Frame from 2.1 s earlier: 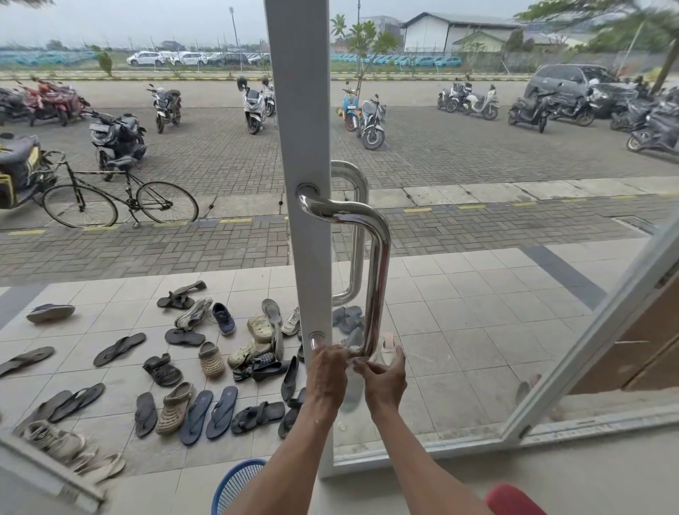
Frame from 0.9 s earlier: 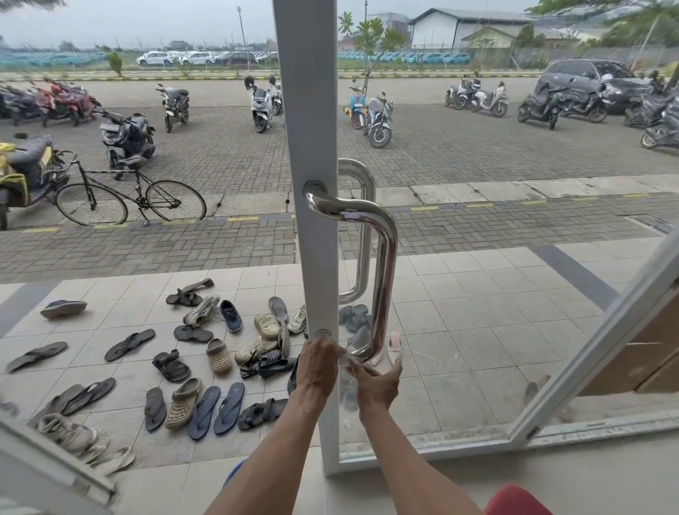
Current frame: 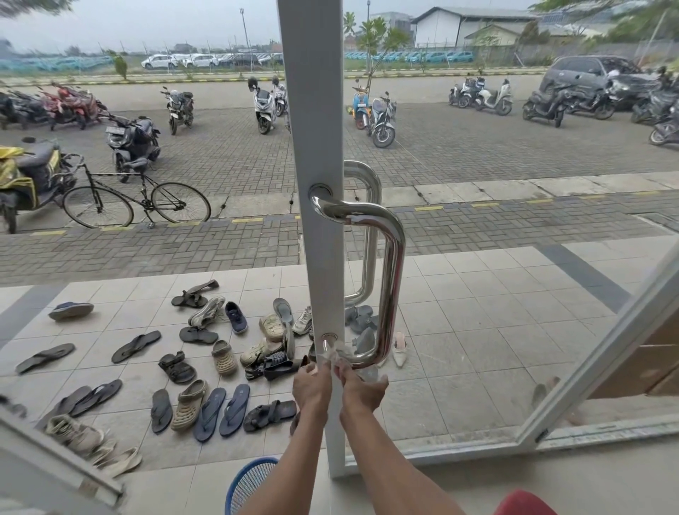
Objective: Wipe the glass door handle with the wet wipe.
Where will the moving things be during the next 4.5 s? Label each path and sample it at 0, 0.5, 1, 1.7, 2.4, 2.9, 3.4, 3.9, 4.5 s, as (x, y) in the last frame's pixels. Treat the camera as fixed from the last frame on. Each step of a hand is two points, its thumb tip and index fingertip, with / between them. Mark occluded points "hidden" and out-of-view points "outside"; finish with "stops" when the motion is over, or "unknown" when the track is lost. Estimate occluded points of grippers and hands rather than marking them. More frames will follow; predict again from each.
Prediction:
white wet wipe: (333, 354) (334, 355) (332, 350) (328, 351) (344, 357) (337, 357) (342, 353) (346, 358) (383, 361)
left hand: (327, 357)/(319, 368) (331, 358)/(328, 347) (323, 363)/(336, 357) (332, 361)/(341, 373) (340, 336)/(319, 348) (343, 354)/(336, 365) (341, 341)/(326, 352) (343, 349)/(341, 365) (377, 349)/(383, 364)
right hand: (334, 360)/(381, 376) (341, 364)/(383, 374) (328, 358)/(356, 369) (330, 357)/(360, 367) (366, 355)/(398, 367) (356, 363)/(396, 373) (356, 361)/(382, 365) (352, 365)/(376, 367) (381, 355)/(402, 358)

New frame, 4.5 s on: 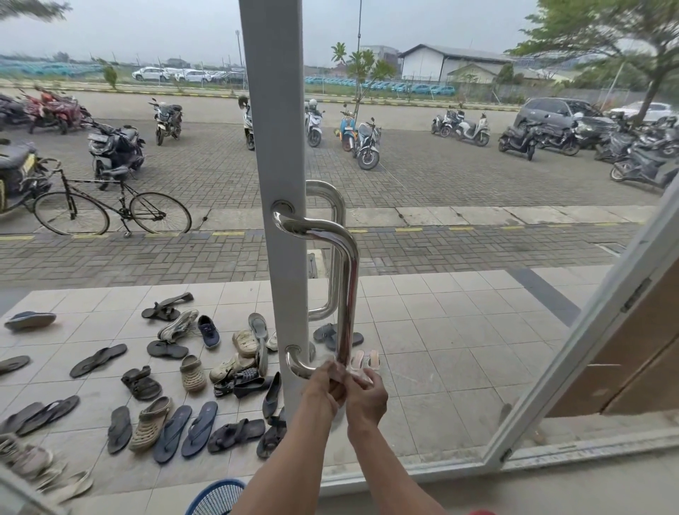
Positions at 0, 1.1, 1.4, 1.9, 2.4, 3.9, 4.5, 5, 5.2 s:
white wet wipe: (342, 373) (337, 368) (343, 352) (343, 350) (343, 342) hidden hidden (282, 220) (301, 226)
left hand: (337, 361)/(341, 375) (326, 381)/(335, 363) (347, 356)/(352, 341) (345, 354)/(346, 354) (347, 346)/(348, 341) (291, 238)/(283, 246) (284, 214)/(275, 222) (312, 244)/(314, 239) (329, 240)/(325, 233)
right hand: (339, 366)/(360, 370) (336, 371)/(336, 365) (342, 356)/(345, 343) (342, 349)/(341, 345) (343, 344)/(343, 339) (279, 207)/(284, 205) (278, 192)/(290, 191) (283, 217)/(295, 218) (299, 235)/(302, 219)

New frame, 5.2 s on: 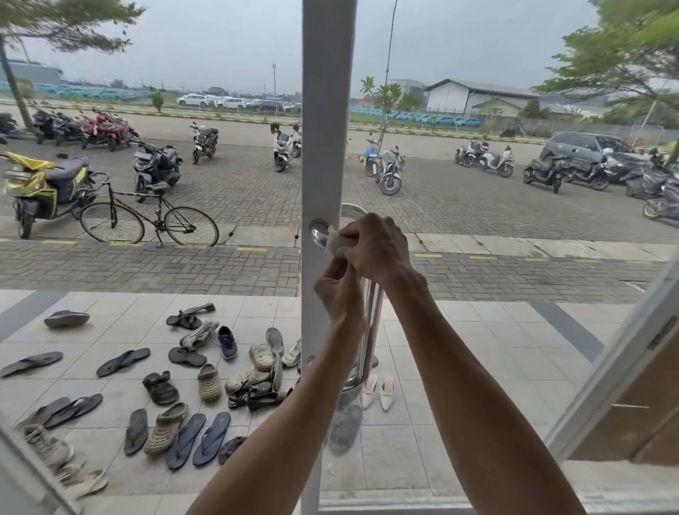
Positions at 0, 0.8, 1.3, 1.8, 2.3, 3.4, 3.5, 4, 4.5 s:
white wet wipe: (338, 243) (378, 274) (374, 309) (371, 323) (375, 299) (367, 357) (368, 345) (376, 285) (364, 251)
left hand: (362, 257)/(358, 251) (382, 287)/(379, 285) (367, 325)/(373, 306) (367, 335)/(371, 321) (376, 312)/(373, 293) (369, 363)/(372, 353) (372, 354)/(374, 343) (380, 299)/(378, 282) (367, 273)/(367, 255)
right hand: (337, 251)/(340, 237) (374, 278)/(378, 274) (370, 309)/(371, 305) (368, 321)/(375, 320) (376, 295)/(378, 292) (363, 351)/(364, 351) (365, 342)/(368, 338) (374, 287)/(380, 279) (356, 245)/(361, 242)

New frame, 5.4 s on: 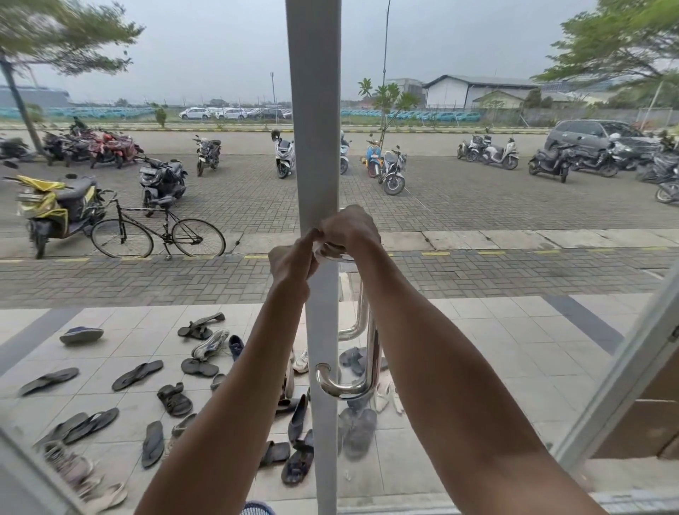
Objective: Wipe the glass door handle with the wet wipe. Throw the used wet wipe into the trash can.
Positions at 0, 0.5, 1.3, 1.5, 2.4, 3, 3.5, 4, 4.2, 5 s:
white wet wipe: (321, 242) (315, 246) (320, 245) (316, 246) (320, 247) (368, 263) (373, 355) (365, 388) (350, 397) (235, 424)
left hand: (324, 238)/(315, 248) (326, 233)/(317, 240) (331, 234)/(320, 235) (329, 235)/(319, 236) (324, 238)/(316, 243) (374, 273)/(370, 261) (377, 363)/(375, 357) (355, 397)/(363, 395) (341, 403)/(348, 397) (235, 433)/(237, 438)
right hand: (318, 233)/(329, 235) (317, 230)/(329, 241) (337, 224)/(346, 227) (319, 240)/(327, 237) (321, 239)/(325, 246) (376, 268)/(376, 254) (369, 363)/(375, 360) (356, 399)/(358, 404) (343, 409)/(341, 422) (237, 428)/(237, 418)

